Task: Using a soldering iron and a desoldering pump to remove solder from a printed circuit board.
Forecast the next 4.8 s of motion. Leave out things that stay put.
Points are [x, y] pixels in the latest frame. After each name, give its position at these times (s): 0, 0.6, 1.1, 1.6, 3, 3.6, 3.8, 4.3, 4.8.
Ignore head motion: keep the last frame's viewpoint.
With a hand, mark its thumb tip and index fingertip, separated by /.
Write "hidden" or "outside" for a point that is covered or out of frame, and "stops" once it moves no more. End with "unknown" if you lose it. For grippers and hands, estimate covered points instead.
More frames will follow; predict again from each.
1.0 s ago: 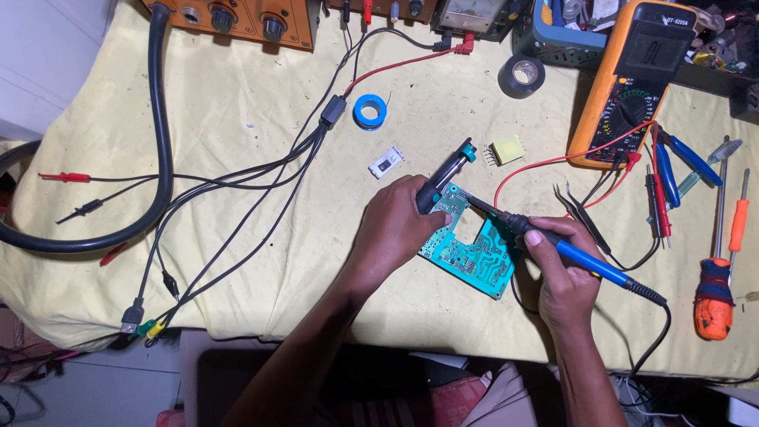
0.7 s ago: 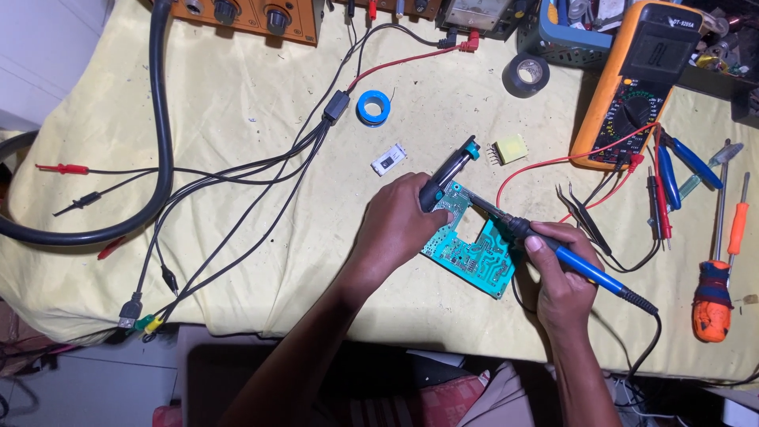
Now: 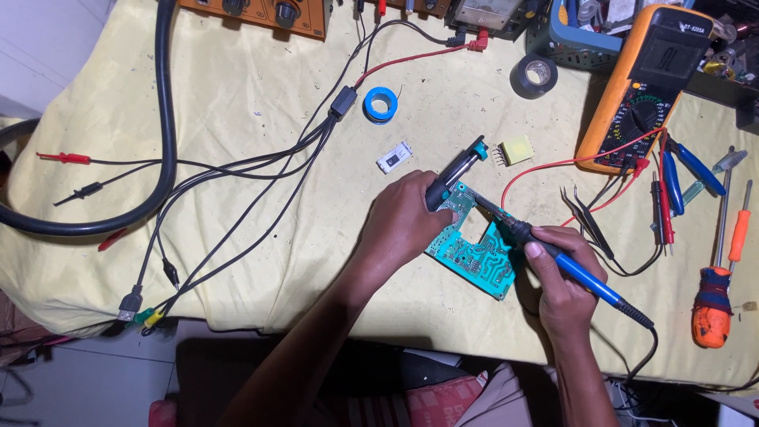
blue soldering iron: [555, 256] [548, 261] [530, 271] [547, 258] [555, 252] [561, 264] [571, 258] stops
black and teal desoldering pump: [455, 172] [458, 172] [457, 173] [453, 168] [448, 192] [465, 189] stops
left hand: [446, 213]/[440, 198] [443, 212]/[442, 192] [443, 212]/[442, 194] [443, 213]/[435, 191] [434, 228]/[433, 207] [448, 220]/[452, 206] stops
right hand: [532, 242]/[538, 234] [524, 246]/[529, 235] [506, 255]/[511, 241] [521, 244]/[526, 230] [532, 239]/[543, 229] [530, 247]/[541, 236] [540, 242]/[548, 230] [539, 239]/[546, 225] [535, 242]/[540, 229]

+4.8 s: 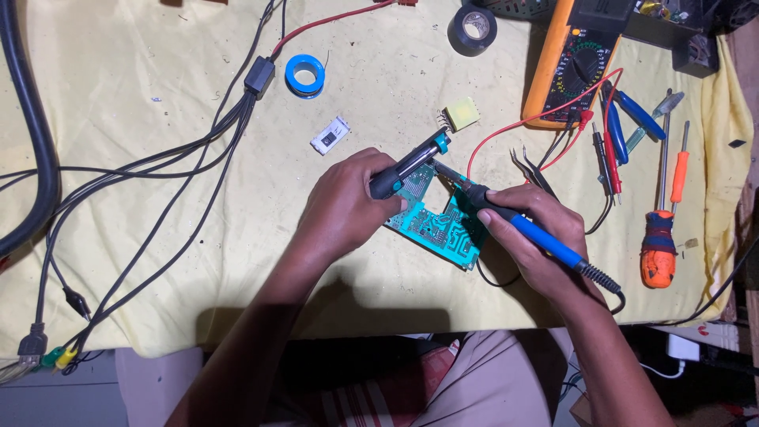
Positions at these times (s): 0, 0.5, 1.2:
right hand: [486, 212]/[490, 198] [485, 214]/[486, 198] [497, 199]/[503, 187]

